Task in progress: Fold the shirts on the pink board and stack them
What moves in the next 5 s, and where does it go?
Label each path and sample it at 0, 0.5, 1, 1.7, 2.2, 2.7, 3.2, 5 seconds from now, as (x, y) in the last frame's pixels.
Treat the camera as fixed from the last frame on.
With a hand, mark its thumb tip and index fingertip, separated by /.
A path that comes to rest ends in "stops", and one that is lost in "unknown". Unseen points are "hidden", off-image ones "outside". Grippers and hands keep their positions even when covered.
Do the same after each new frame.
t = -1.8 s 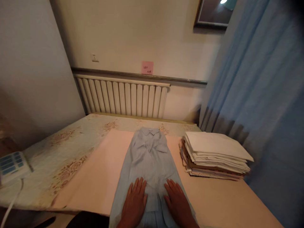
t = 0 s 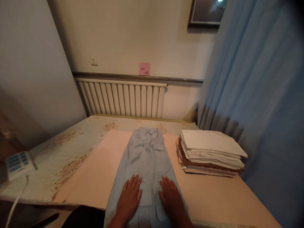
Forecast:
left hand: (140, 190)/(142, 179) (140, 190)/(142, 179) (139, 191)/(141, 180) (110, 207)/(108, 199) (108, 210)/(109, 208) (104, 221)/(107, 212) (130, 204)/(132, 190) unknown
right hand: (163, 193)/(160, 183) (163, 193)/(160, 183) (164, 193)/(161, 182) (186, 199)/(185, 199) (185, 215)/(185, 220) (191, 226)/outside (171, 197)/(171, 184) (142, 138)/(144, 138)

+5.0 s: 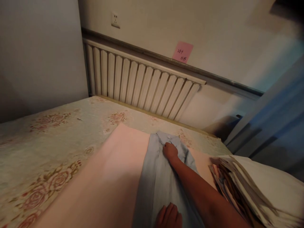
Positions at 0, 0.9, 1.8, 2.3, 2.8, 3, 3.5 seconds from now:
light blue collared shirt: (164, 190) (167, 189) (168, 183) (169, 184) stops
right hand: (166, 146)/(166, 147) (173, 158)/(171, 152) (197, 164)/(195, 165) unknown

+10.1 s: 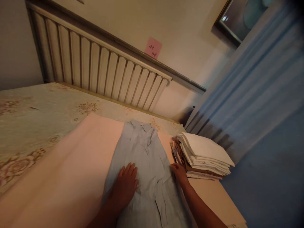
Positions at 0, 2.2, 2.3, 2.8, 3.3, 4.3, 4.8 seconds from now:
right hand: (172, 165)/(171, 166) (148, 161)/(146, 162) (144, 162)/(144, 160) (155, 156)/(156, 159) (161, 157)/(163, 161) (166, 154)/(167, 154) (168, 154)/(167, 154)

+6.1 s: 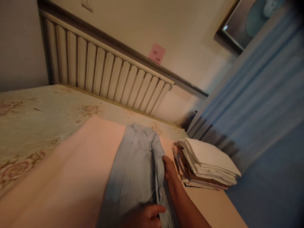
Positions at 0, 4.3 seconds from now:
light blue collared shirt: (139, 179) (148, 187)
left hand: (162, 224)/(166, 210) (144, 203)/(145, 203)

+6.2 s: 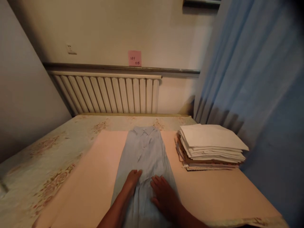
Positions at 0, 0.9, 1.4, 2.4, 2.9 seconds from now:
left hand: (144, 170)/(141, 175) (138, 151)/(138, 151) (153, 158)/(152, 151) (150, 177)/(151, 168) (149, 190)/(149, 177)

